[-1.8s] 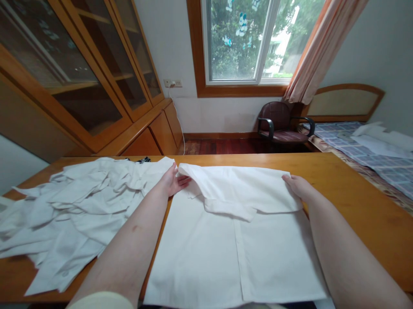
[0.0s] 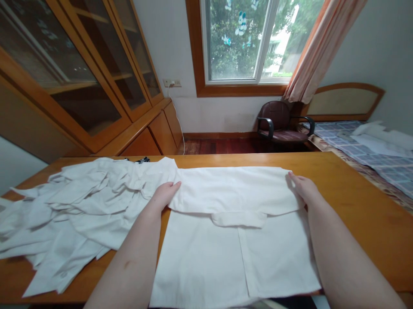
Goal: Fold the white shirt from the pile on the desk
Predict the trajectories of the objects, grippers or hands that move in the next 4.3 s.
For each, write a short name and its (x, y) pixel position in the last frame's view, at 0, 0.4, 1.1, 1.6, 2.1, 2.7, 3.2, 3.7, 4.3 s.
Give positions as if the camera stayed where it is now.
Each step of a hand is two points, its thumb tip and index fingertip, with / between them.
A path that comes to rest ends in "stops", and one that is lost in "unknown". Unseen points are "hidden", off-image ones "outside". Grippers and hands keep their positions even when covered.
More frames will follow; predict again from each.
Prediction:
left hand: (181, 186)/(178, 189) (185, 192)/(184, 189) (183, 188)/(177, 175) (182, 183)/(183, 173) (185, 182)/(184, 172) (180, 190)/(177, 192) (189, 187)/(189, 181) (214, 214)/(227, 215) (210, 230)/(214, 220)
right hand: (289, 174)/(289, 181) (286, 179)/(284, 182) (285, 181)/(285, 168) (283, 177)/(286, 165) (282, 178)/(282, 169) (290, 184)/(292, 190) (285, 180)/(288, 179) (255, 223)/(247, 215) (254, 225)/(250, 218)

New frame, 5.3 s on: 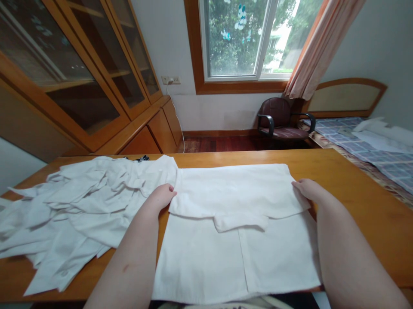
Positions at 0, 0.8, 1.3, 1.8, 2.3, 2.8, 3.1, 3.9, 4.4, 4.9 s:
left hand: (175, 193)/(173, 194) (180, 201)/(174, 200) (179, 204)/(173, 204) (178, 204)/(173, 201) (175, 201)/(171, 200) (176, 197)/(169, 201) (192, 183)/(192, 175) (201, 182)/(197, 172) (223, 183)/(218, 170) unknown
right hand: (293, 183)/(295, 189) (291, 193)/(296, 195) (294, 196)/(303, 200) (295, 200)/(299, 198) (294, 198)/(305, 198) (294, 191)/(306, 198) (272, 178)/(273, 168) (253, 181)/(259, 167) (233, 180)/(237, 168) (263, 170)/(270, 162)

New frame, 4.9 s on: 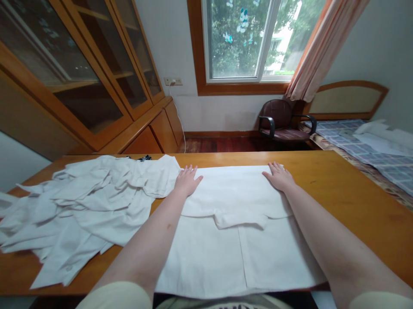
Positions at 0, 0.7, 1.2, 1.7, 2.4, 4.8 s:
white shirt: (237, 224) (236, 213) (235, 211) (234, 204) (238, 211) (244, 184)
right hand: (264, 171)/(270, 163) (263, 165)/(269, 159) (262, 166)/(260, 158) (264, 160)/(265, 159) (289, 187)/(285, 186) (261, 196)/(251, 185)

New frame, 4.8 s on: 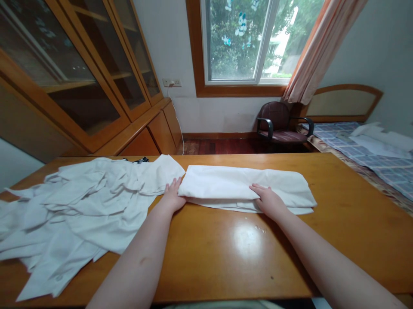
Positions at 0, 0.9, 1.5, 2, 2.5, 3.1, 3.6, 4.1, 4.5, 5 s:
white shirt: (243, 187) (238, 185) (237, 185) (235, 184) (235, 184) (235, 184) (234, 186) (235, 190) stops
left hand: (187, 195)/(185, 180) (180, 177)/(180, 177) (184, 182)/(178, 179) (232, 213)/(237, 202) (244, 229)/(245, 208) (227, 201)/(233, 195) (221, 199)/(225, 199) (225, 210)/(227, 211) (226, 217)/(228, 217) (226, 216)/(227, 218)
right hand: (260, 199)/(249, 187) (248, 205)/(245, 184) (250, 205)/(248, 182) (289, 178)/(298, 184) unknown

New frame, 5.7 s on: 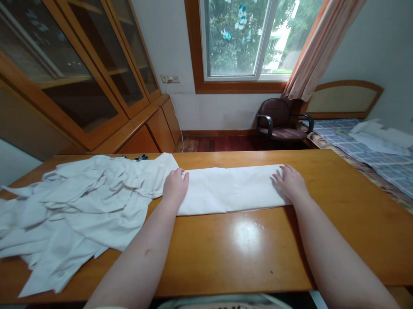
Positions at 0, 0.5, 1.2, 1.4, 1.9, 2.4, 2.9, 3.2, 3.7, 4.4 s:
left hand: (191, 175)/(190, 174) (182, 174)/(180, 170) (186, 175)/(184, 168) (217, 175)/(214, 165) (229, 182)/(223, 169) (207, 179)/(200, 168) (212, 180)/(213, 173) (237, 195)/(235, 182) (207, 200)/(204, 184) (195, 194)/(193, 182)
right hand: (279, 173)/(284, 168) (262, 180)/(265, 169) (261, 177)/(269, 166) (242, 175)/(242, 162) (229, 180)/(229, 169) (255, 175)/(262, 166) (255, 176)/(260, 168) (236, 186)/(236, 177) (248, 192)/(250, 178) (274, 186)/(284, 176)

